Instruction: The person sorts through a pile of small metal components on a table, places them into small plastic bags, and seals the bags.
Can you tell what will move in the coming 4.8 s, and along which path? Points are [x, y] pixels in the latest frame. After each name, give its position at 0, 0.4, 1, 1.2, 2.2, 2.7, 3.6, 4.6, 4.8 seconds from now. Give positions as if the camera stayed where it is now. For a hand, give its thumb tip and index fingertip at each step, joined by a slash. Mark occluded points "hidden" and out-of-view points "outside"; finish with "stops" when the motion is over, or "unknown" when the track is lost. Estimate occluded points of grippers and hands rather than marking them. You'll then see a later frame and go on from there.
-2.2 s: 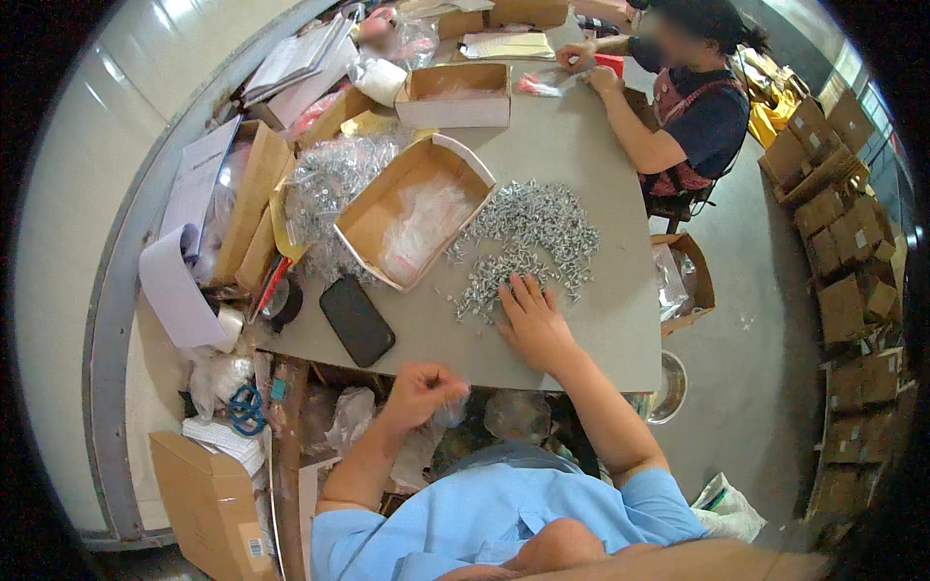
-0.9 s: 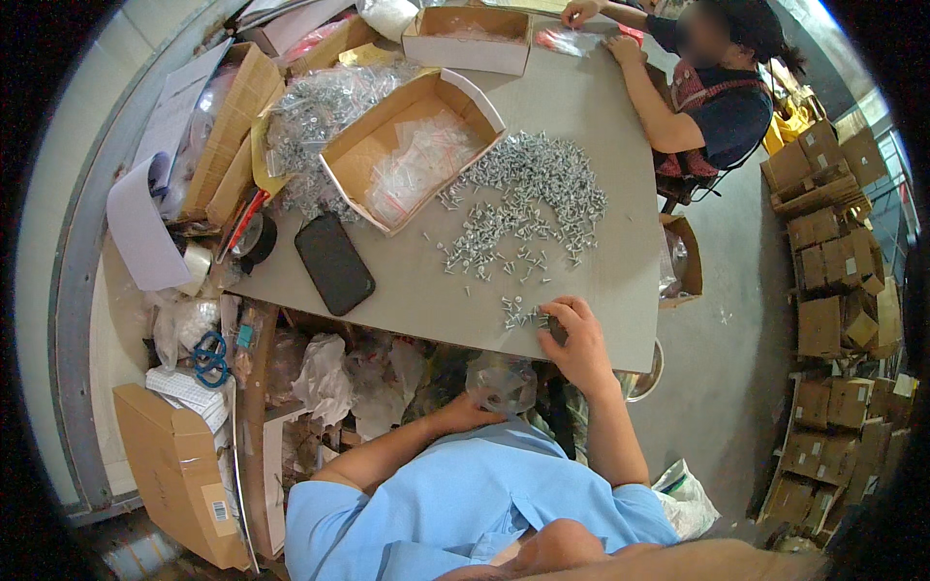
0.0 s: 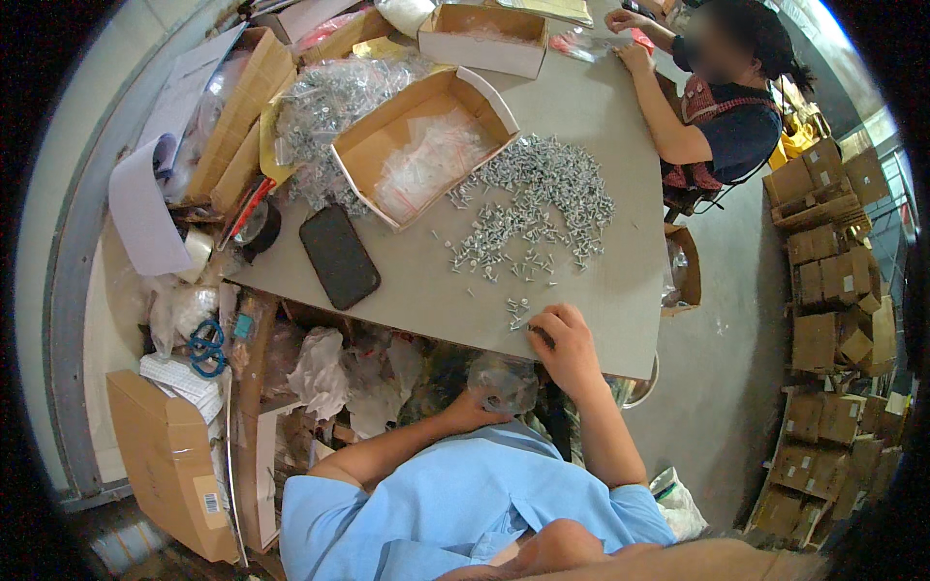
small clear plastic bag: hidden hidden hidden hidden hidden [484, 403] [498, 378] hidden hidden
left hand: [512, 421]/[503, 400] [512, 419]/[508, 398] [515, 419]/[511, 392] [512, 420]/[508, 393] [510, 416]/[512, 392] [497, 406]/[496, 394] [500, 368]/[494, 362] [450, 155]/[450, 151] [441, 149]/[443, 145]
right hand: [534, 337]/[534, 324] [517, 338]/[524, 322] [512, 336]/[519, 318] [515, 309]/[521, 294] [507, 360]/[511, 353] [507, 357]/[511, 351] [511, 377]/[517, 367] [544, 336]/[550, 331] [547, 334]/[551, 327]

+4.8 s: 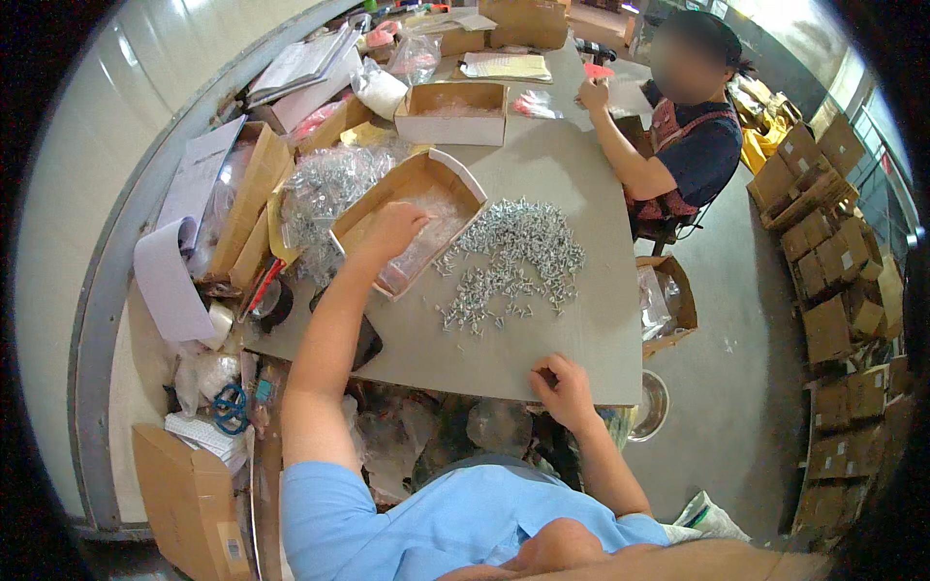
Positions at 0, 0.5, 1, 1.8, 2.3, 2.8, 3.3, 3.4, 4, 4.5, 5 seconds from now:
small clear plastic bag: [426, 227] [428, 378] [456, 446] hidden hidden hidden hidden hidden hidden hidden hidden
small bunch of metal screws: hidden [494, 307] [504, 359] [507, 359] [504, 360] [504, 357] [509, 375] [511, 374] [504, 403] hidden hidden
left hand: [423, 224]/[424, 220] [436, 368]/[427, 367] [453, 450]/[456, 441] [518, 461]/[512, 435] [521, 460]/[516, 441] [519, 460]/[513, 429] [520, 461]/[516, 436] [521, 462]/[517, 436] [520, 460]/[519, 436] stops
right hand: [535, 377]/[538, 370] [506, 326]/[494, 302] [518, 382]/[514, 347] [520, 377]/[523, 360] [523, 388]/[528, 375] [513, 364]/[512, 346] [518, 381]/[520, 371] [519, 379]/[522, 371] [517, 401]/[518, 390] [484, 371]/[485, 356] [480, 336]/[485, 325]

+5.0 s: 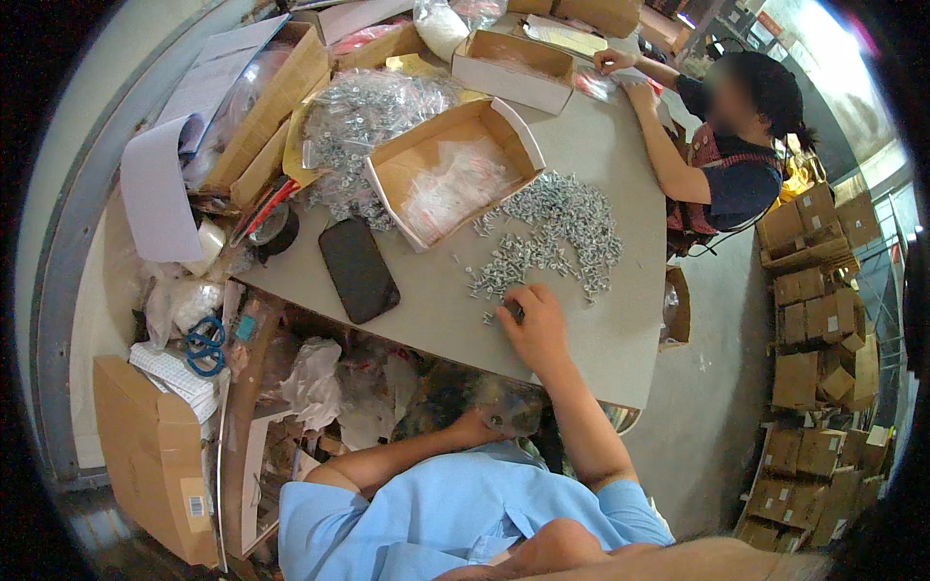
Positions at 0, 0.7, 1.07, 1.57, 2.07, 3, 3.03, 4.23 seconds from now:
small clear plastic bag: hidden hidden hidden [470, 412] [478, 407] [503, 391] [500, 387] hidden
left hand: [511, 438]/[512, 408] [513, 437]/[514, 413] [512, 428]/[513, 406] [476, 425]/[481, 402] [504, 386]/[515, 353] [501, 369]/[496, 363] [496, 364]/[491, 358] [447, 166]/[442, 157]
right hand: [506, 309]/[513, 299] [483, 332]/[488, 321] [503, 391]/[506, 385] [493, 389]/[494, 381] [469, 412]/[478, 405] [518, 390]/[522, 382] [517, 389]/[521, 380] [537, 356]/[538, 348]

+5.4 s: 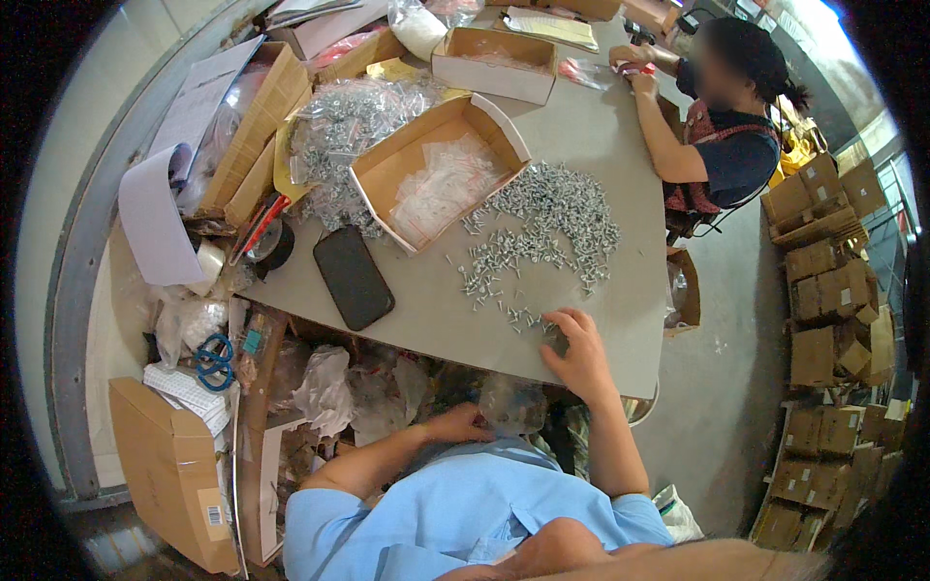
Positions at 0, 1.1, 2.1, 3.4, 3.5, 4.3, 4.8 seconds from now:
small clear plastic bag: [490, 430] hidden hidden hidden hidden hidden [458, 405]
small bunch of metal screws: [532, 322] [517, 314] [518, 360] hidden hidden hidden hidden
left hand: [489, 440]/[485, 425] [518, 436]/[517, 415] [520, 441]/[523, 410] [522, 436]/[526, 413] [523, 436]/[525, 415] [524, 426]/[525, 408] [466, 431]/[469, 407]
right hand: [548, 349]/[551, 316] [536, 326]/[538, 312] [515, 362]/[518, 353] [505, 351]/[506, 340] [498, 325]/[501, 315] [515, 388]/[518, 381] [497, 404]/[495, 393]

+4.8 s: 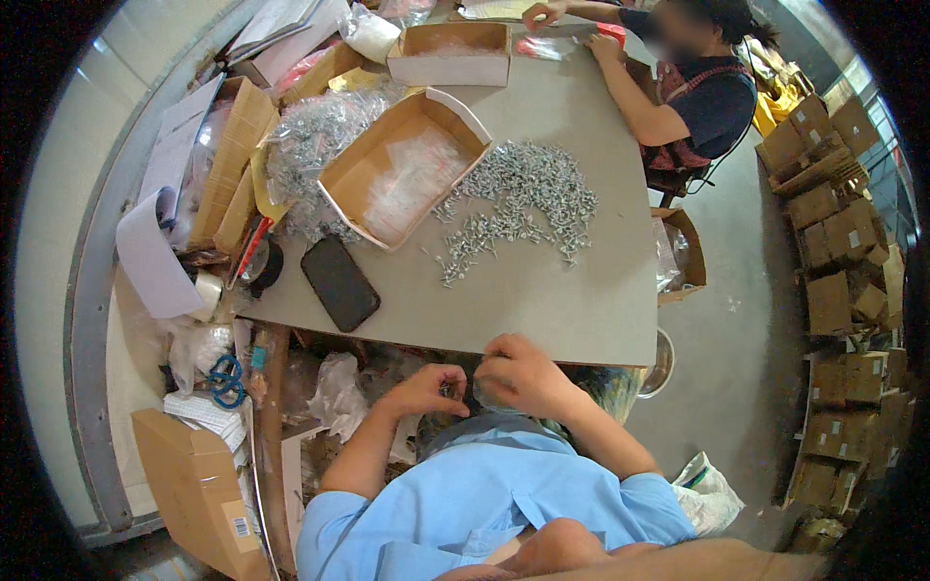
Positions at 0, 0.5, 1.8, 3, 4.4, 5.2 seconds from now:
small clear plastic bag: [458, 394] [489, 375] hidden hidden hidden hidden
small clear plastic bag: hidden hidden hidden [419, 232] [450, 387] hidden
small bunch of metal screws: hidden hidden hidden [485, 270] [518, 321] [511, 322]
left hand: [468, 418]/[469, 394] [483, 368]/[483, 358] [429, 144]/[425, 137] [426, 217]/[403, 223] [456, 378]/[451, 376] [524, 423]/[526, 395]
right hand: [489, 387]/[486, 376] [501, 373]/[502, 362] [533, 327]/[538, 322] [513, 306]/[488, 277] [542, 338]/[543, 317] [530, 363]/[527, 348]

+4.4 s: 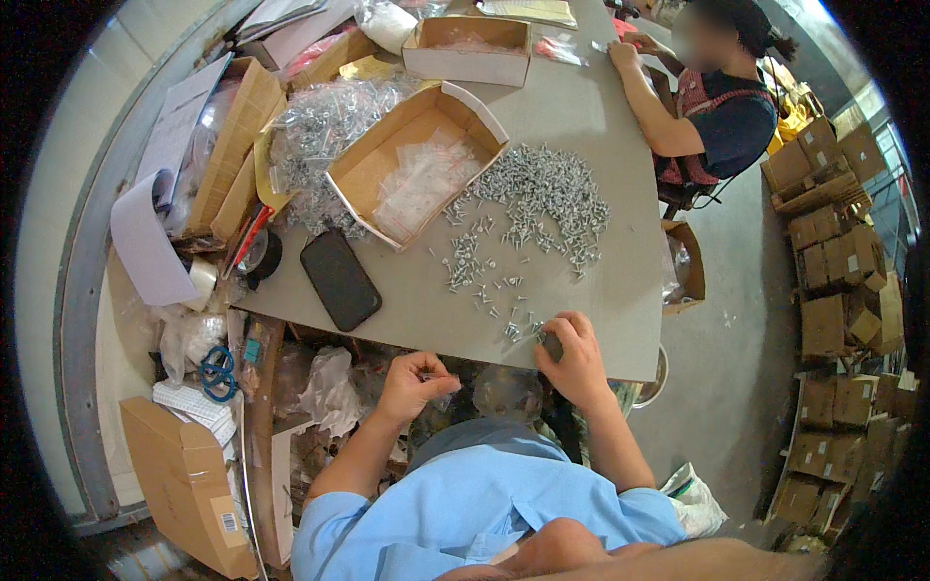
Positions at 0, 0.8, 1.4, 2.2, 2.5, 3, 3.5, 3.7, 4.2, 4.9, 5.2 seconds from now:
small clear plastic bag: [449, 392] hidden hidden hidden hidden hidden hidden hidden hidden [474, 389] [499, 389]
small bunch of metal screws: [523, 330] [515, 331] [515, 331] [515, 384] hidden hidden hidden hidden hidden hidden hidden
left hand: [456, 383]/[451, 381] [520, 430]/[523, 402] [522, 428]/[518, 412] [522, 428]/[524, 407] [523, 426]/[522, 407] [522, 428]/[523, 404] [523, 425]/[519, 408] [522, 424]/[520, 408] [517, 412]/[515, 402] [484, 410]/[489, 375] [491, 379]/[491, 372]
right hand: [546, 349]/[548, 327] [532, 373]/[530, 358] [534, 356]/[534, 349] [517, 385]/[516, 373] [506, 321]/[511, 302] [507, 357]/[509, 344] [524, 284]/[523, 274] [528, 332]/[527, 323] [527, 380]/[526, 372] [487, 411]/[489, 398] [509, 391]/[517, 380]

